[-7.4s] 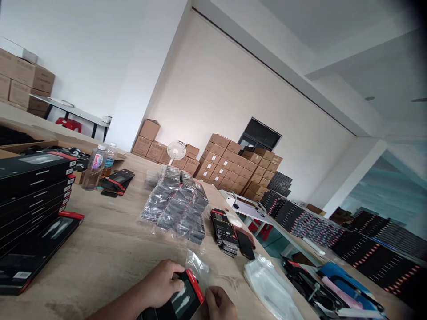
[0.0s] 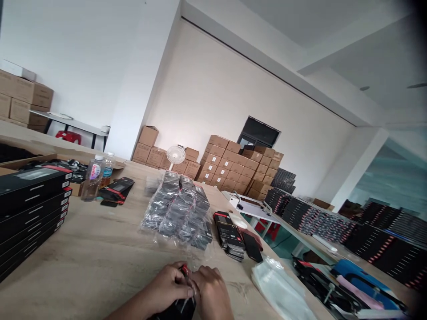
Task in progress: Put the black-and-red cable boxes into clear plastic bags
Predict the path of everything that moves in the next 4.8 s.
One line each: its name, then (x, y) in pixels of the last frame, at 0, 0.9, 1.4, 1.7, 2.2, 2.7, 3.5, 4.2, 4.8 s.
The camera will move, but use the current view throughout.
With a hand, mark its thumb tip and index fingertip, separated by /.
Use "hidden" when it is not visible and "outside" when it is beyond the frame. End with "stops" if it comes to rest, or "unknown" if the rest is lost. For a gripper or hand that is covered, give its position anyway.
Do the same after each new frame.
black-and-red cable box: (179, 302) (176, 308) (176, 312) (173, 314) (173, 316) (174, 317) (177, 315) outside outside
clear plastic bag: (191, 277) (197, 276) (198, 280) (196, 279) (196, 279) (199, 279) (200, 277) (204, 283) (202, 279)
left hand: (193, 291)/(187, 295) (191, 292)/(189, 297) (195, 286)/(190, 301) (191, 293)/(189, 299) (193, 297)/(193, 303) (195, 293)/(190, 300) (187, 298)/(186, 299) outside/(195, 304) (189, 319)/(191, 286)
right hand: (192, 278)/(191, 285) (197, 278)/(195, 286) (195, 284)/(192, 291) (193, 286)/(193, 295) (196, 289)/(193, 294) (197, 306)/(199, 298) (203, 292)/(206, 291) (210, 294)/(213, 302) (211, 299)/(209, 304)

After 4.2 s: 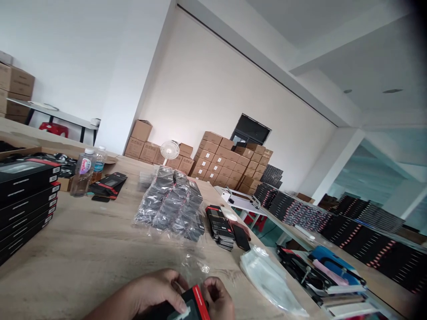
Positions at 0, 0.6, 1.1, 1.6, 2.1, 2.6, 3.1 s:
black-and-red cable box: (185, 308) (183, 304) (182, 299) (180, 292) (187, 277) stops
clear plastic bag: (196, 270) (195, 267) (195, 261) (193, 262) (196, 253) (190, 273) (190, 273)
left hand: (179, 311)/(188, 289) (182, 304)/(184, 274) (181, 289)/(187, 275) (179, 278)/(188, 266) (185, 261)/(188, 253) (170, 299)/(168, 283) (179, 293)/(186, 281)
right hand: (202, 280)/(204, 287) (202, 284)/(201, 288) (205, 282)/(205, 285) (202, 286)/(201, 292) (210, 266)/(205, 270) (191, 292)/(192, 276) (189, 296)/(190, 274)

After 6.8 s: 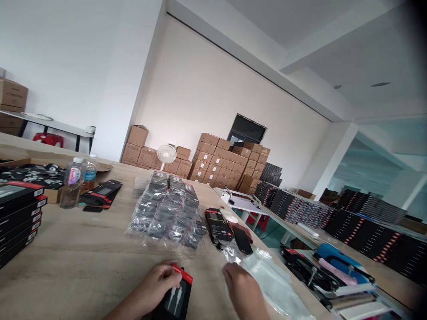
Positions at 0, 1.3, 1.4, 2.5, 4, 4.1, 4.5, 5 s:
black-and-red cable box: (173, 296) (180, 307) (183, 310) (174, 308) (176, 298) (177, 296) (175, 293) (178, 290)
clear plastic bag: (234, 257) (206, 267) (207, 267) (197, 267) (195, 266) (195, 264) stops
left hand: (181, 275)/(179, 287) (176, 306)/(187, 277) (176, 313)/(188, 287) (175, 295)/(185, 283) (175, 279)/(180, 277) (175, 277)/(181, 274) (173, 274)/(180, 268) (177, 270)/(183, 263)
right hand: (227, 270)/(225, 279) (220, 273)/(220, 274) (215, 277)/(214, 280) (204, 290)/(205, 301) unknown

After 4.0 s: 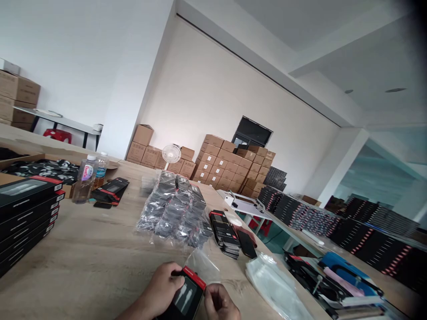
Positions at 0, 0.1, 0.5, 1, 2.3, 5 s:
black-and-red cable box: (185, 296) (185, 294) (184, 291) (188, 288) (193, 288) (125, 238)
clear plastic bag: (202, 266) (201, 264) (200, 262) (199, 265) (195, 286) (126, 237)
left hand: (182, 278)/(187, 276) (182, 276)/(188, 273) (181, 273)/(187, 267) (185, 269)/(191, 262) (182, 303)/(187, 286) (144, 236)/(147, 233)

